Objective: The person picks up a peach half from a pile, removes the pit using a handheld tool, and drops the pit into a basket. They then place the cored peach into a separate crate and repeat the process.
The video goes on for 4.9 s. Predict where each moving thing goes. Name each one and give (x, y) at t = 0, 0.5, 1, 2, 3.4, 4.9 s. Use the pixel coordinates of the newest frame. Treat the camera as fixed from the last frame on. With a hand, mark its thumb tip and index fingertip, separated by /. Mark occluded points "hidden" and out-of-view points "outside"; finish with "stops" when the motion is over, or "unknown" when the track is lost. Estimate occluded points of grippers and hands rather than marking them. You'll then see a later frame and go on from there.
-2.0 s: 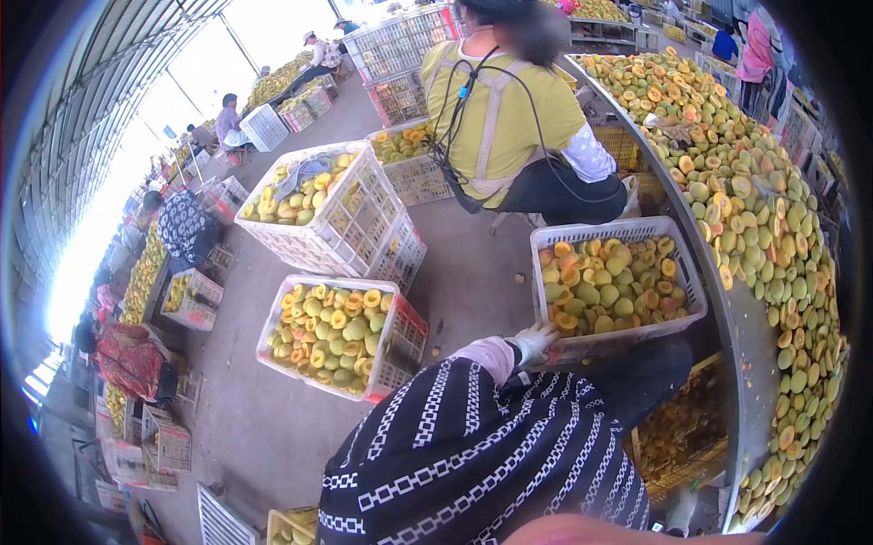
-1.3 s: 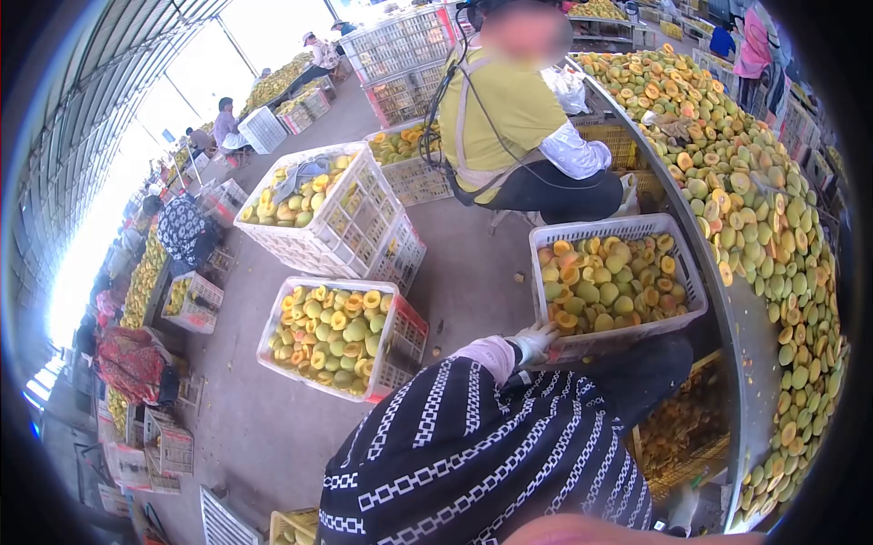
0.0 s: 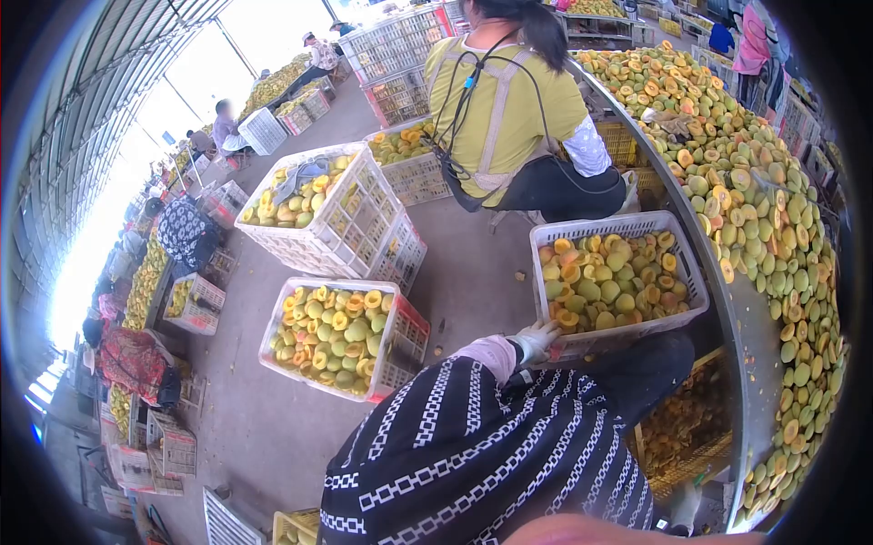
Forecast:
green-handled pitting tool: hidden hidden hidden hidden (704, 515) (731, 514)
right hand: (689, 481)/(692, 481) (690, 480)/(693, 481) (689, 483)/(691, 480) (691, 482)/(694, 480) (694, 522)/(710, 511) (732, 516)/(730, 503)

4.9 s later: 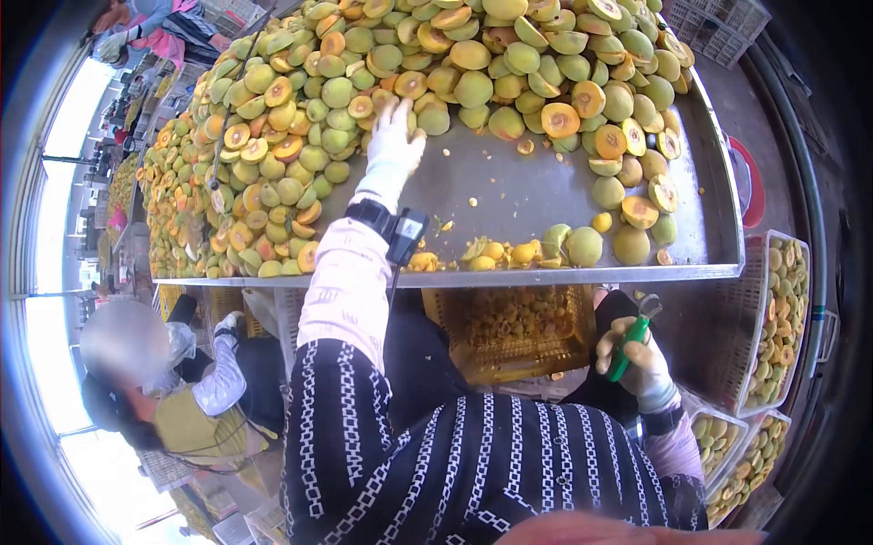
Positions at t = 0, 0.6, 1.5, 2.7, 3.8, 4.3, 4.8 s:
green-handled pitting tool: (633, 337) (617, 355) (483, 442) (483, 439) (467, 435) (466, 425) (510, 435)
peach half: (387, 105) (380, 177) (432, 402) (452, 427) (443, 434) (455, 410) (449, 376)
peach pit: hidden hidden (430, 402) (454, 427) (447, 436) (452, 412) (499, 409)
left hand: (420, 134)/(406, 100) (355, 173)/(371, 165) (405, 383)/(449, 381) (418, 410)/(467, 391) (413, 426)/(450, 399) (429, 384)/(479, 382) (405, 358)/(449, 337)
right hand: (633, 346)/(615, 327) (618, 356)/(599, 336) (479, 463)/(482, 425) (488, 453)/(467, 433) (470, 451)/(481, 435) (471, 450)/(483, 433) (490, 448)/(491, 444)

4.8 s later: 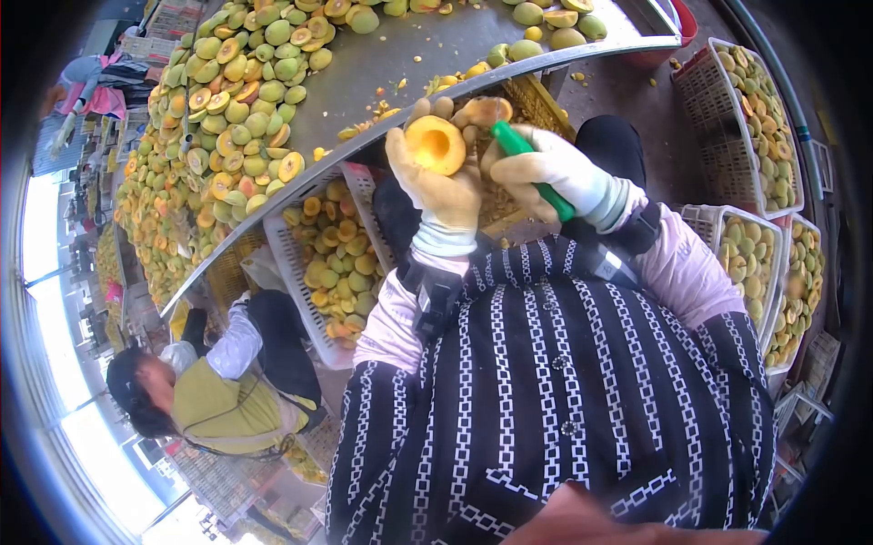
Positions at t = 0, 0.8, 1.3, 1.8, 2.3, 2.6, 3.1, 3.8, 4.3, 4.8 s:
green-handled pitting tool: (516, 146) (564, 120) (567, 86) (557, 99) (572, 162) (569, 156) (567, 171) (535, 184) (524, 182) (519, 188)
peach half: (435, 146) (307, 146) hidden hidden hidden hidden hidden hidden hidden hidden
peach half: (321, 59) (321, 59) (360, 24) (403, 100) (491, 147) (510, 167) (500, 159) (503, 173) (495, 172) (495, 176)
peach pit: hidden hidden hidden (406, 89) (503, 147) (508, 152) (515, 161) (512, 170) (500, 168) hidden
left hand: (384, 135)/(419, 106) (294, 146)/(296, 135) (383, 22)/(356, 10) (372, 73)/(417, 57) (452, 109)/(516, 106) (536, 167)/(530, 134) (521, 137)/(518, 117) (471, 130)/(521, 143) (469, 133)/(505, 135) (481, 130)/(516, 152)
right hand: (502, 168)/(504, 178) (559, 122)/(555, 130) (563, 82)/(551, 94) (549, 112)/(534, 104) (568, 190)/(562, 139) (559, 181)/(556, 133) (567, 190)/(568, 151) (552, 210)/(554, 189) (541, 207)/(540, 181) (534, 225)/(525, 201)

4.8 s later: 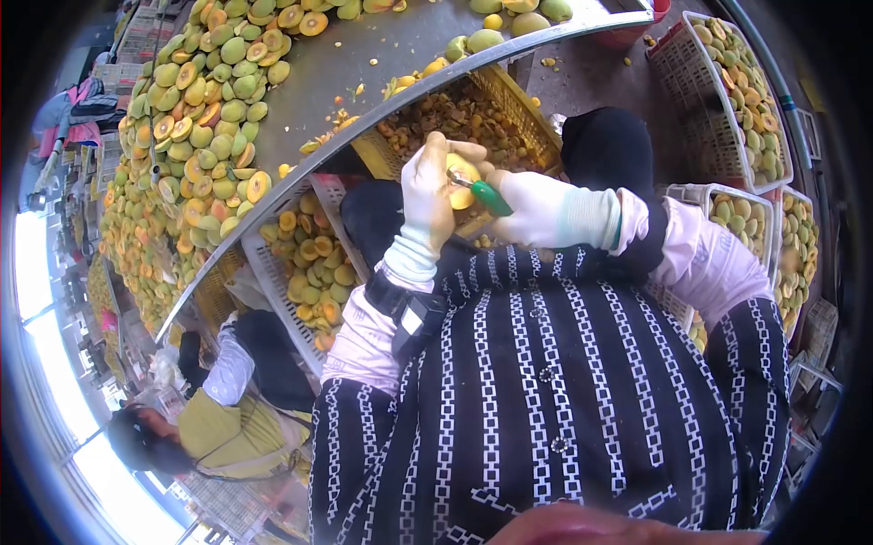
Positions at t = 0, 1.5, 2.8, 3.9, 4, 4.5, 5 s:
green-handled pitting tool: (482, 192) (511, 124) (453, 178) (470, 143) (495, 123) (527, 121) (529, 89)
peach half: (458, 180) (426, 128) (412, 158) (405, 130) (396, 134) hidden hidden
peach pit: hidden (424, 132) (422, 163) (441, 131) hidden hidden hidden
left hand: (433, 135)/(475, 154) (386, 124)/(420, 92) (366, 136)/(413, 125) (371, 109)/(415, 103) (356, 116)/(399, 102) (276, 229)/(269, 224) (301, 27)/(294, 37)
right hand: (500, 231)/(490, 205) (503, 142)/(494, 109) (470, 206)/(471, 178) (485, 174)/(495, 160) (487, 159)/(501, 148) (518, 138)/(526, 143) (526, 93)/(515, 109)

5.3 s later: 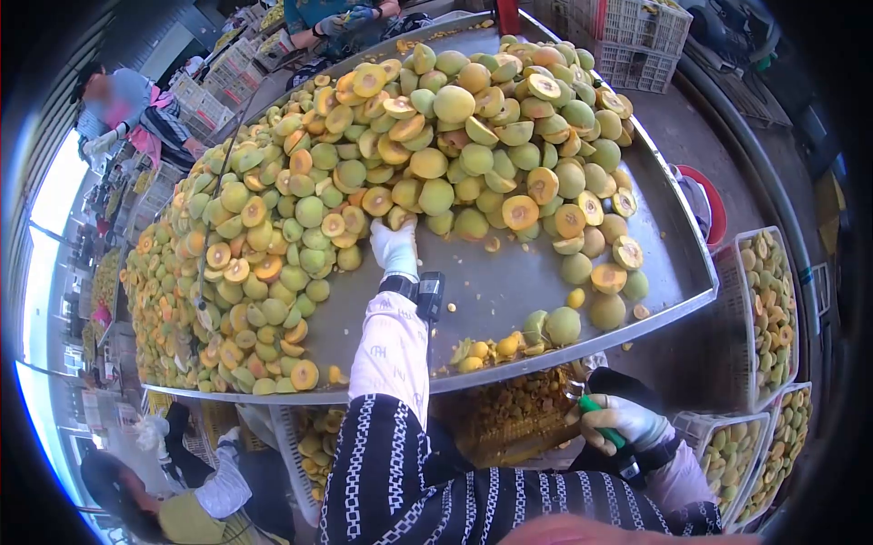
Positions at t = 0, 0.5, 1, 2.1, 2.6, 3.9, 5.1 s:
green-handled pitting tool: (592, 410) (578, 435) (532, 484) (495, 507) (489, 506) (489, 502) (524, 499)
peach half: (400, 218) (391, 360) (407, 479) (475, 495) (470, 496) (466, 473) (504, 495)
peach pit: hidden (389, 361) (407, 478) (477, 494) (472, 494) (468, 473) hidden
left hand: (412, 219)/(384, 218) (371, 361)/(389, 341) (371, 462)/(407, 457) (437, 481)/(489, 464) (431, 479)/(482, 470) (436, 449)/(481, 454) (494, 468)/(527, 476)
right hand: (588, 417)/(572, 422) (576, 445)/(561, 430) (535, 501)/(529, 469) (515, 516)/(493, 507) (502, 516)/(483, 503) (490, 513)/(477, 489) (527, 516)/(536, 499)

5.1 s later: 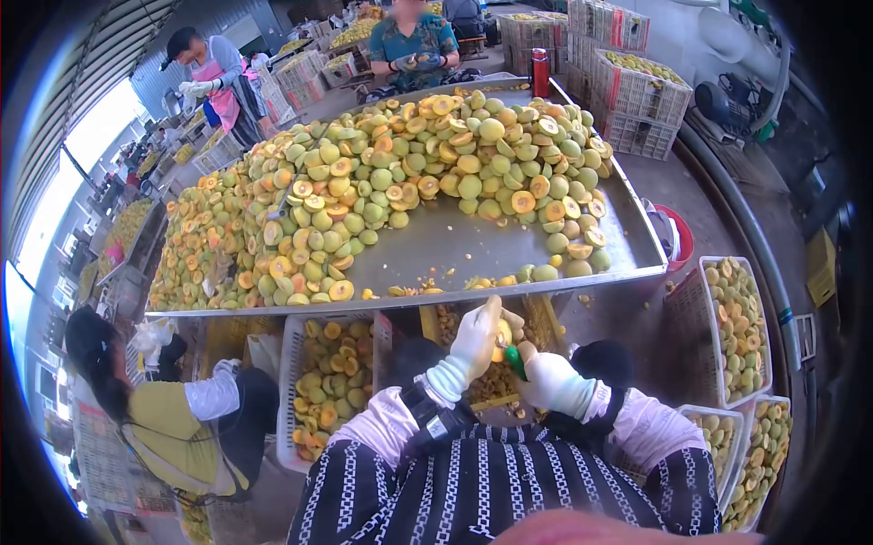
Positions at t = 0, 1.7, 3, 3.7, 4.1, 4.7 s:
green-handled pitting tool: (513, 357) (512, 345) (560, 340) (566, 309) (557, 319) (534, 322)
peach half: (499, 338) (488, 314) (364, 350) hidden hidden hidden
peach half: hidden hidden hidden (489, 206) (436, 231) (485, 332)
left hand: (495, 298)/(516, 325) (473, 294)/(493, 297) (359, 350)/(352, 329) (503, 215)/(485, 196) (421, 224)/(444, 221) (468, 318)/(492, 305)
right hand: (515, 378)/(523, 360) (515, 364)/(523, 357) (553, 343)/(553, 345) (565, 308)/(551, 315) (557, 322)/(547, 316) (516, 337)/(517, 323)

